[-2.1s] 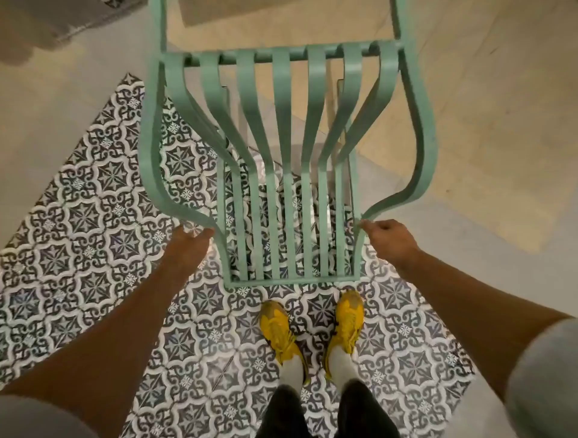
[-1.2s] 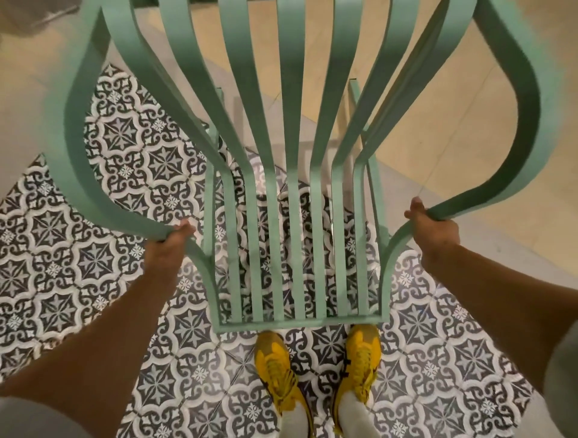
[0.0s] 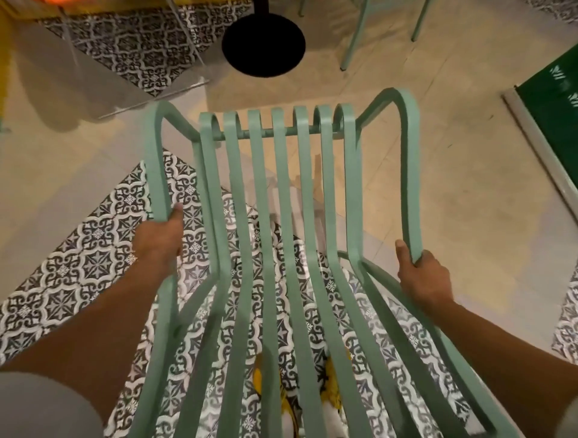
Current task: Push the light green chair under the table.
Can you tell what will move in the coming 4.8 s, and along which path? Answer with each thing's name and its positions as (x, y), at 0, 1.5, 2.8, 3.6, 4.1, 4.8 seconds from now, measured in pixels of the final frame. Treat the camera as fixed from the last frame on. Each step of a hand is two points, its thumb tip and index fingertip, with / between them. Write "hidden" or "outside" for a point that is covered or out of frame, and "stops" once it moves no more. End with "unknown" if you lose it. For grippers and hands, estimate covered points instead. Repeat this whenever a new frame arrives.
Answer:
light green slatted chair: (289, 257) (302, 279) (313, 298) (317, 235) (320, 171) (328, 117)
left hand: (182, 205)/(177, 232) (198, 272)/(180, 269) (269, 412)/(241, 424) (261, 321)/(242, 362) (263, 241)/(239, 284) (273, 182)/(252, 214)
right hand: (401, 239)/(410, 262) (403, 265)/(421, 253) (425, 410)/(438, 410) (411, 302)/(462, 344) (403, 232)/(445, 264) (399, 168)/(431, 197)

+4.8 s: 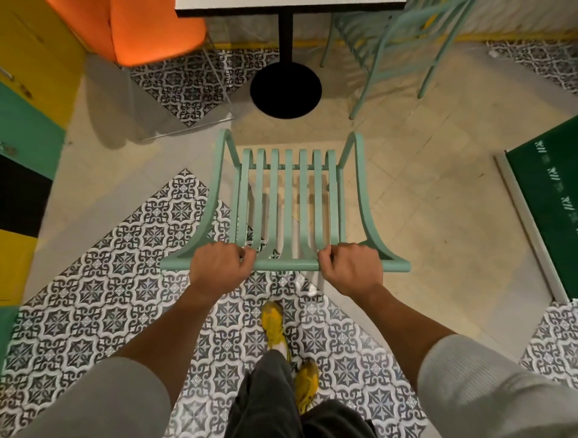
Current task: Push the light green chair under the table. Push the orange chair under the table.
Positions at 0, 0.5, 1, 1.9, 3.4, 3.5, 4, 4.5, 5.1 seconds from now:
light green slatted chair: (287, 212) (290, 179) (290, 146) (297, 109) (290, 85) (290, 81) (237, 71) stops
left hand: (248, 250)/(233, 266) (259, 189)/(247, 197) (262, 143)/(247, 163) (274, 93)/(262, 112) (259, 78)/(260, 68) (262, 69)/(263, 64) (239, 29)/(212, 18) outside outside
right hand: (329, 249)/(344, 271) (330, 194)/(342, 209) (330, 147)/(343, 163) (336, 96)/(349, 106) (327, 60)/(335, 70) (326, 59)/(331, 69) (285, 18)/outside outside outside

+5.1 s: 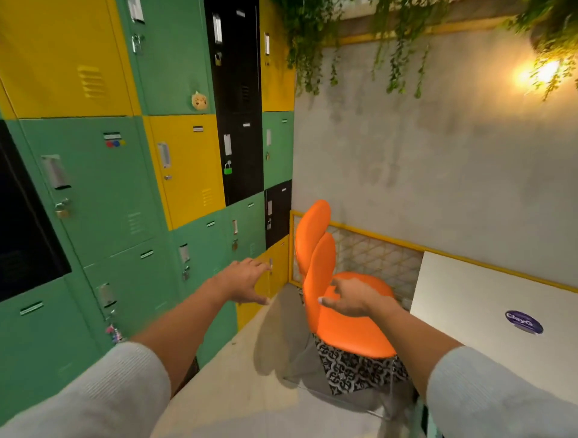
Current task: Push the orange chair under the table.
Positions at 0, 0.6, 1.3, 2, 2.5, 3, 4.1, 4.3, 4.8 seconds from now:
orange padded chair: (334, 294) (334, 294) (333, 292) (344, 295) (336, 299) (345, 294) (376, 296) (378, 295) (372, 293)
left hand: (270, 301)/(271, 264) (251, 250)/(255, 227) (278, 212)/(290, 198) (299, 212)/(311, 214) (305, 214)/(316, 212) (317, 207)/(328, 207) (343, 207)/(354, 207) (343, 206)/(354, 207) (340, 206)/(349, 205)
right hand: (320, 298)/(335, 283) (282, 243)/(300, 237) (288, 218)/(303, 218) (297, 213)/(303, 222) (300, 215)/(304, 225) (309, 207)/(308, 216) (337, 209)/(336, 216) stops

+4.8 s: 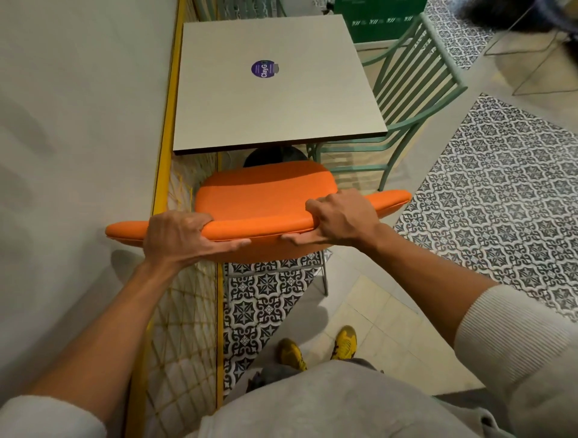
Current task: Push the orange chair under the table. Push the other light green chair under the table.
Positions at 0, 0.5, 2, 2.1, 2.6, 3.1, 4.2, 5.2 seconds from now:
orange padded chair: (265, 217) (261, 214) (288, 182) (288, 182) (288, 182) hidden hidden hidden
left hand: (241, 243)/(201, 236) (244, 235)/(201, 231) (504, 175)/(481, 154) (535, 155)/(509, 136) (541, 116)/(511, 112) (512, 52)/(487, 50) outside outside
right hand: (288, 235)/(326, 219) (289, 227)/(322, 213) (538, 197)/(553, 188) (557, 178)/(572, 171) (551, 126)/(556, 125) (533, 56)/(533, 57) outside outside

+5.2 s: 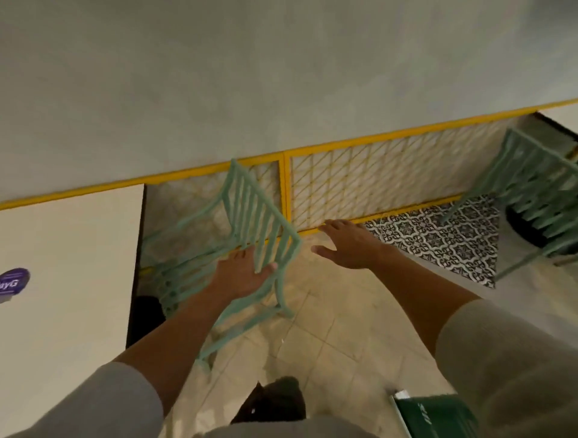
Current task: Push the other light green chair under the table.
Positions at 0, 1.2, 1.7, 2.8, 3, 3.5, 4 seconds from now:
light green slatted chair: (230, 257) (228, 246) (233, 244) (244, 246) (237, 244) (211, 248) (209, 246)
left hand: (276, 262)/(255, 243) (256, 195)/(245, 215) (260, 194)/(261, 217) (270, 204)/(274, 228) (265, 204)/(270, 227) (237, 204)/(242, 232) (239, 204)/(233, 221)
right hand: (314, 247)/(322, 225) (245, 192)/(245, 193) (250, 187)/(251, 185) (272, 191)/(268, 188) (261, 191)/(261, 188) (235, 198)/(237, 196) (231, 197)/(233, 198)

